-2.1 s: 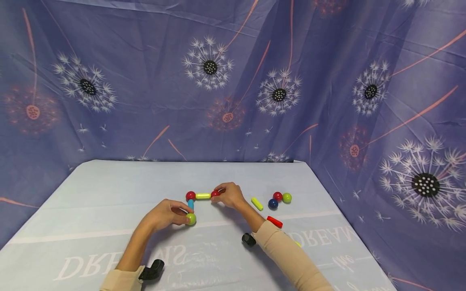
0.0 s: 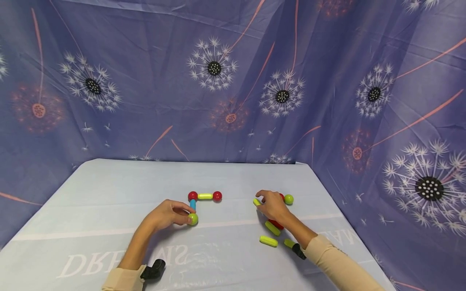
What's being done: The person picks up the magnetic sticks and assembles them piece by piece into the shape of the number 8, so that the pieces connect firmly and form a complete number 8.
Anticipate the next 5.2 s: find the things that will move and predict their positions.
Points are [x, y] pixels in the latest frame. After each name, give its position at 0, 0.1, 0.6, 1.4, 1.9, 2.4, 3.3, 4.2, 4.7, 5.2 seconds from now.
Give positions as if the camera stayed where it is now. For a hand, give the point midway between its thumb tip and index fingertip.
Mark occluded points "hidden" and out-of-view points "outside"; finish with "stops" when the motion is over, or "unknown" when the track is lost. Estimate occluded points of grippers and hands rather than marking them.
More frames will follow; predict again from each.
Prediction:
yellow-green magnetic stick: [258, 203] [258, 203] [258, 203] [254, 204] [244, 206] [231, 208] [213, 215] [206, 218] stops
right hand: [258, 204] [257, 204] [257, 206] [255, 205] [243, 208] [230, 211] [213, 219] [206, 220] stops

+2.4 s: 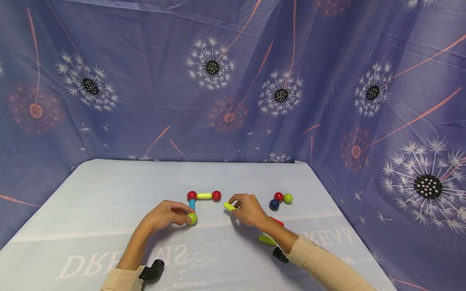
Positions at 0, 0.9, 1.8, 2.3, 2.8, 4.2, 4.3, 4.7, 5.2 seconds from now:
yellow-green magnetic stick: [230, 208] [212, 215] [205, 218] stops
right hand: [230, 210] [212, 218] [205, 220] [204, 221] [205, 219] [252, 201] [256, 200] [267, 200] [276, 202]

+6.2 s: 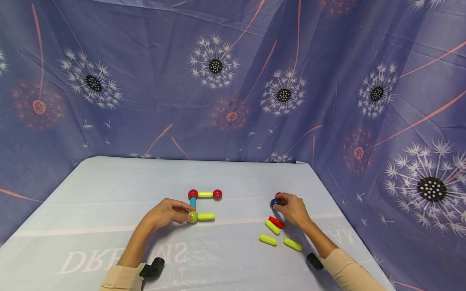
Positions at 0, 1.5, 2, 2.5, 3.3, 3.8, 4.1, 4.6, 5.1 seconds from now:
dark blue magnetic ball: [275, 204] [263, 202] [253, 203] [240, 207] [228, 214] [222, 214] stops
right hand: [277, 204] [263, 204] [251, 205] [238, 209] [225, 215] [220, 217] stops

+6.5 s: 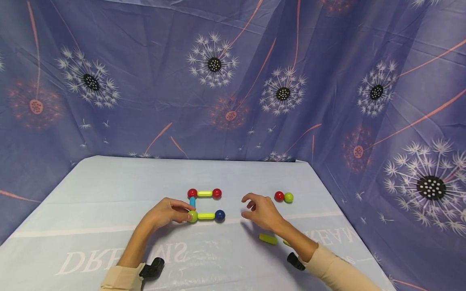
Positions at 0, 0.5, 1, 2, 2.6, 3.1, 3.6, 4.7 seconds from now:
red magnetic stick: [277, 222] [277, 222] [277, 222] [274, 220] [275, 219] [274, 217] [266, 206] [244, 201]
right hand: [242, 210] [261, 209] [270, 213] [275, 220] [275, 223] [274, 220] [266, 208] [242, 204]

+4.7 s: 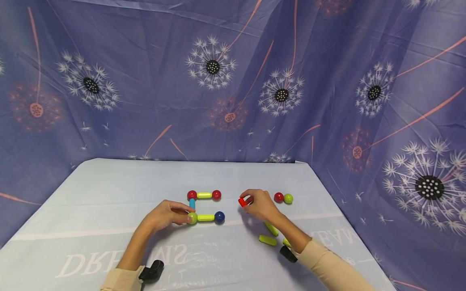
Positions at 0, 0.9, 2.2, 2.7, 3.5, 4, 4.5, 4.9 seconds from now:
red magnetic stick: [243, 202] [229, 199] [220, 200] [219, 201] [218, 204] stops
right hand: [242, 206] [226, 201] [217, 201] [216, 200] stops

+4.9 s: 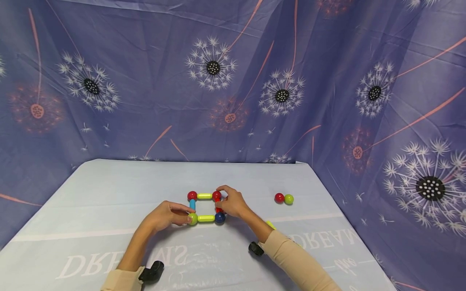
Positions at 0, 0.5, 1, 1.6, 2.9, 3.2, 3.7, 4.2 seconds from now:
magnetic stick-and-ball assembly: [202, 205] [202, 204] [202, 204] [202, 202] [202, 193] stops
yellow-green magnetic stick: [206, 218] [206, 218] [206, 218] [205, 216] [206, 205] stops
dark blue magnetic ball: [220, 218] [220, 218] [220, 218] [219, 217] [218, 204] stops
red magnetic stick: [218, 207] [219, 207] [218, 206] [219, 204] [217, 194] stops
left hand: [192, 219] [191, 219] [191, 217] [190, 215] [192, 205] [191, 205] stops

